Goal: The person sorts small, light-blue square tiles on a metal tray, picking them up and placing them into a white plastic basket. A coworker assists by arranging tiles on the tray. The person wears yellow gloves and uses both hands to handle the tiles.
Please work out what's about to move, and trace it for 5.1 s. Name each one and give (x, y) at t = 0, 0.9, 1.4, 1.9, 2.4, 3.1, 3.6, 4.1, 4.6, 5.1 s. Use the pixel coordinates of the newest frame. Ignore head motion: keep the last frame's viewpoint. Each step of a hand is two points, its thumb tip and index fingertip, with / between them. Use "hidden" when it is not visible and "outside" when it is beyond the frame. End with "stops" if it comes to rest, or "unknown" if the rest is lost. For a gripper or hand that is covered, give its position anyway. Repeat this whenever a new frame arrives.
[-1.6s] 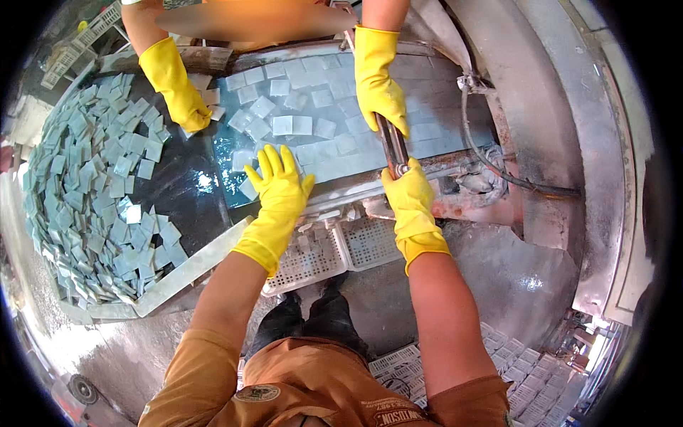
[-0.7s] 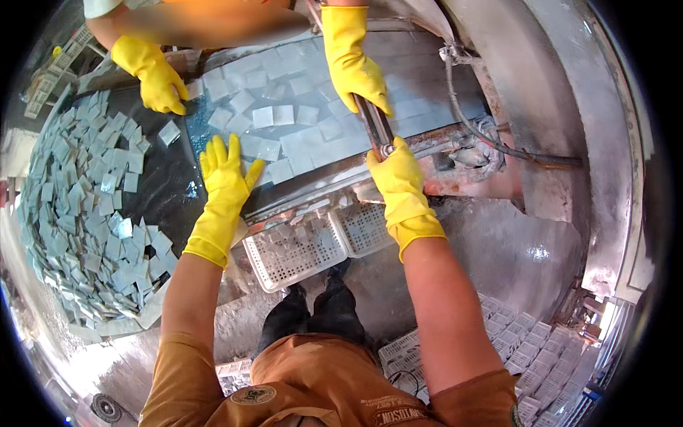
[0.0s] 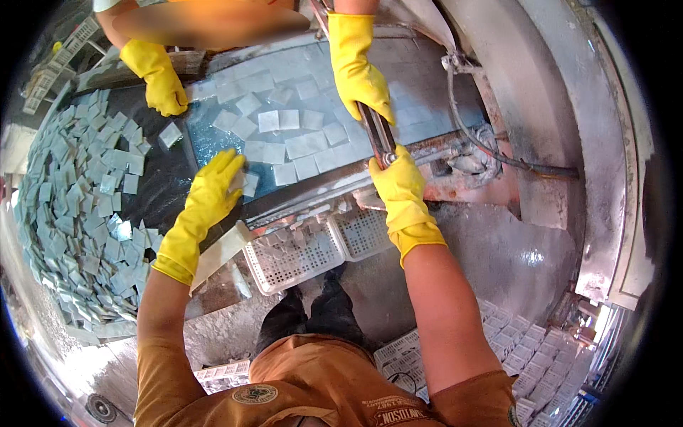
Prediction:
light-blue square tile: hidden hidden (269, 182) (269, 176) (296, 173) (296, 173) (296, 173) (296, 173) (304, 172) hidden
light-blue square tile: hidden hidden hidden (218, 188) (229, 194) (231, 185) (248, 165) stops
left hand: (236, 190)/(242, 156) (270, 188)/(258, 146) (252, 193)/(253, 174) (280, 188)/(259, 157) (240, 202)/(232, 170) (234, 199)/(226, 174) (248, 170)/(244, 156) (227, 185)/(221, 182) (299, 184)/(297, 166) (243, 170)/(240, 148)

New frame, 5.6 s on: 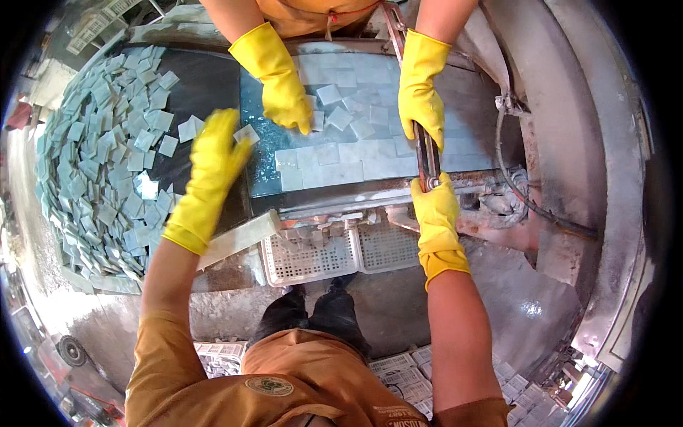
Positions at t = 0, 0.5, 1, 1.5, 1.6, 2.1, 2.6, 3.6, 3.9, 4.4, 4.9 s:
light-blue square tile: (246, 137) (246, 137) (246, 137) (246, 137) (246, 137) (273, 132) (299, 129) hidden hidden hidden hidden
light-blue square tile: (168, 145) (168, 145) (168, 145) (198, 155) hidden hidden hidden hidden hidden hidden hidden
left hand: (247, 138)/(236, 112) (216, 139)/(202, 117) (211, 130)/(204, 129) (188, 133)/(171, 116) (217, 132)/(196, 113) (302, 132)/(282, 105) (301, 135)/(294, 126) (286, 138)/(288, 136) (272, 141)/(275, 123) (273, 176)/(271, 169) (235, 206)/(221, 185)
right hand: (415, 180)/(434, 175) (412, 181)/(431, 175) (409, 177)/(427, 173) (408, 177)/(425, 172) (412, 179)/(429, 176) (411, 180)/(430, 174) (414, 178)/(432, 173) (409, 177)/(427, 173) (413, 179)/(430, 175) (413, 177)/(430, 175) (406, 170)/(423, 169)

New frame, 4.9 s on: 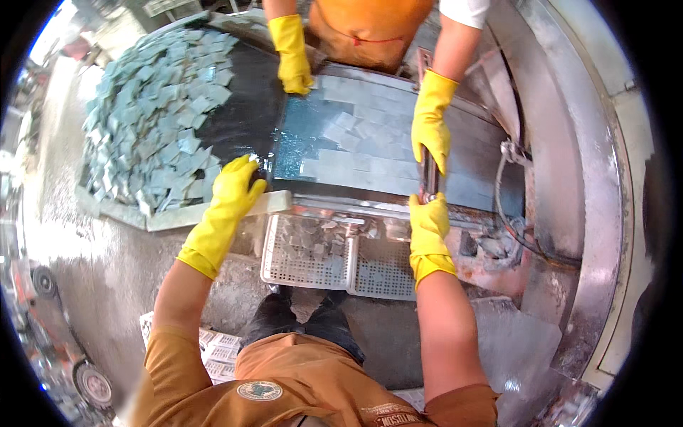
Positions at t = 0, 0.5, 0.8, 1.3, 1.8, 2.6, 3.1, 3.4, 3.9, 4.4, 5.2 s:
light-blue square tile: hidden (214, 195) (249, 159) (282, 175) (284, 183) (284, 183) (284, 183) (284, 183) hidden hidden hidden
left hand: (260, 184)/(255, 162) (193, 205)/(185, 165) (236, 169)/(215, 136) (274, 161)/(274, 134) (259, 140)/(270, 118) (287, 153)/(299, 129) (295, 191)/(317, 158) (298, 171)/(307, 131) (341, 170)/(339, 133) (353, 141)/(345, 113) (342, 166)/(332, 133)
right hand: (413, 195)/(429, 199) (420, 209)/(436, 209) (428, 215)/(443, 215) (430, 221)/(448, 221) (427, 220)/(443, 217) (423, 215)/(439, 215) stops

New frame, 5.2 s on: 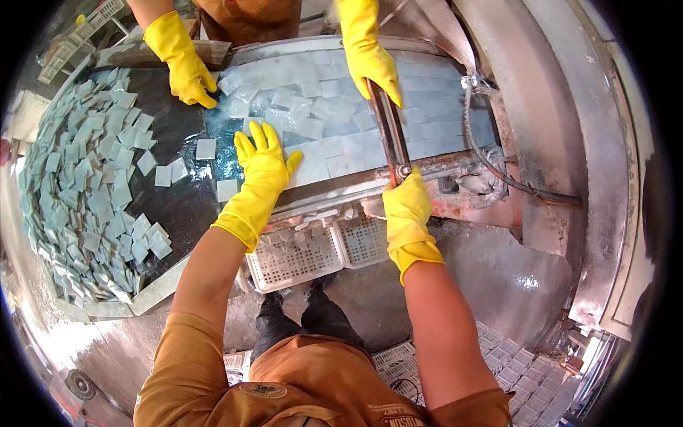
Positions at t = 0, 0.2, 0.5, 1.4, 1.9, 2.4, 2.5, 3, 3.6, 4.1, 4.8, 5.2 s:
light-blue square tile: (163, 176) (163, 176) (163, 176) (163, 176) (163, 176) (163, 176) (163, 176) (163, 176) (163, 176) hidden hidden (233, 188)
light-blue square tile: (226, 190) (237, 182) (254, 169) (262, 177) (266, 181) (271, 183) (271, 183) hidden hidden hidden hidden hidden
left hand: (292, 156)/(268, 125) (272, 179)/(271, 147) (254, 180)/(258, 153) (271, 189)/(275, 164) (255, 190)/(258, 163) (233, 194)/(246, 165) (226, 198)/(240, 171) (253, 180)/(259, 154) (300, 187)/(274, 149) (193, 164)/(173, 143) (258, 176)/(252, 152) (233, 199)/(227, 168)

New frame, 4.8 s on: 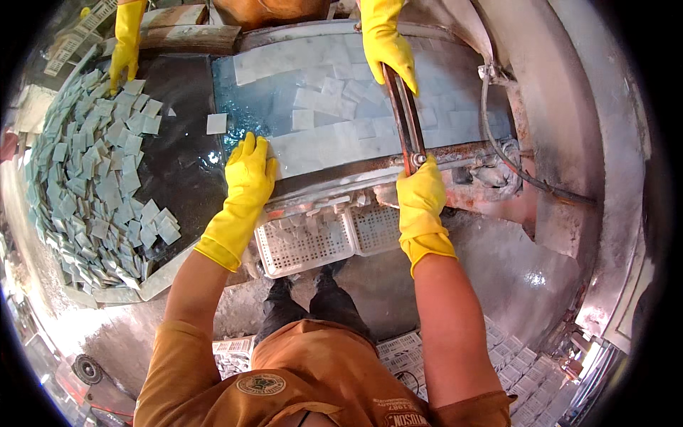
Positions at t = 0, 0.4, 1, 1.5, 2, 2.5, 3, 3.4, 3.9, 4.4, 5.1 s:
light-blue square tile: hidden (242, 173) (255, 189) (256, 177) hidden hidden hidden hidden hidden hidden hidden
light-blue square tile: hidden (186, 149) (186, 149) (186, 149) (186, 149) (186, 149) (186, 149) (186, 149) (204, 138) hidden hidden
left hand: (269, 160)/(263, 136) (243, 183)/(237, 153) (259, 198)/(255, 173) (251, 173)/(252, 169) (248, 151)/(254, 142) (227, 142)/(227, 134) (228, 139)/(228, 130) (244, 154)/(242, 145) (211, 136)/(197, 108) (254, 132)/(242, 106) (278, 150)/(262, 109)

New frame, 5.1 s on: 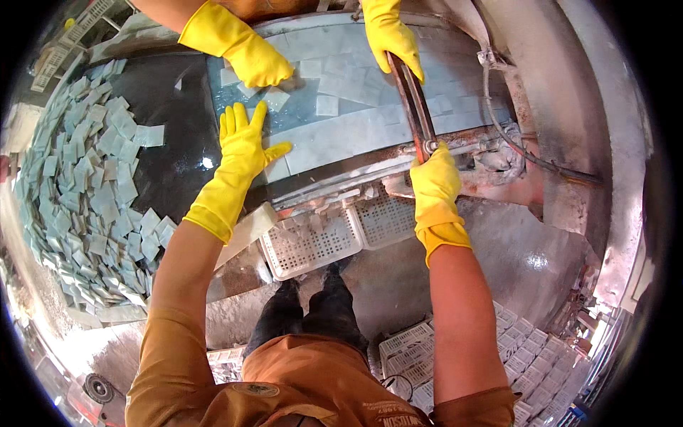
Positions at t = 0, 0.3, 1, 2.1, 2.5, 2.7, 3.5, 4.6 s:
light-blue square tile: hidden hidden (248, 133) (267, 117) (252, 116) (274, 119) hidden hidden
left hand: (283, 146)/(263, 105) (247, 126)/(239, 102) (261, 135)/(252, 107) (251, 132)/(254, 111) (249, 127)/(252, 103) (271, 129)/(271, 113) (161, 144)/(135, 130) (176, 144)/(169, 121)

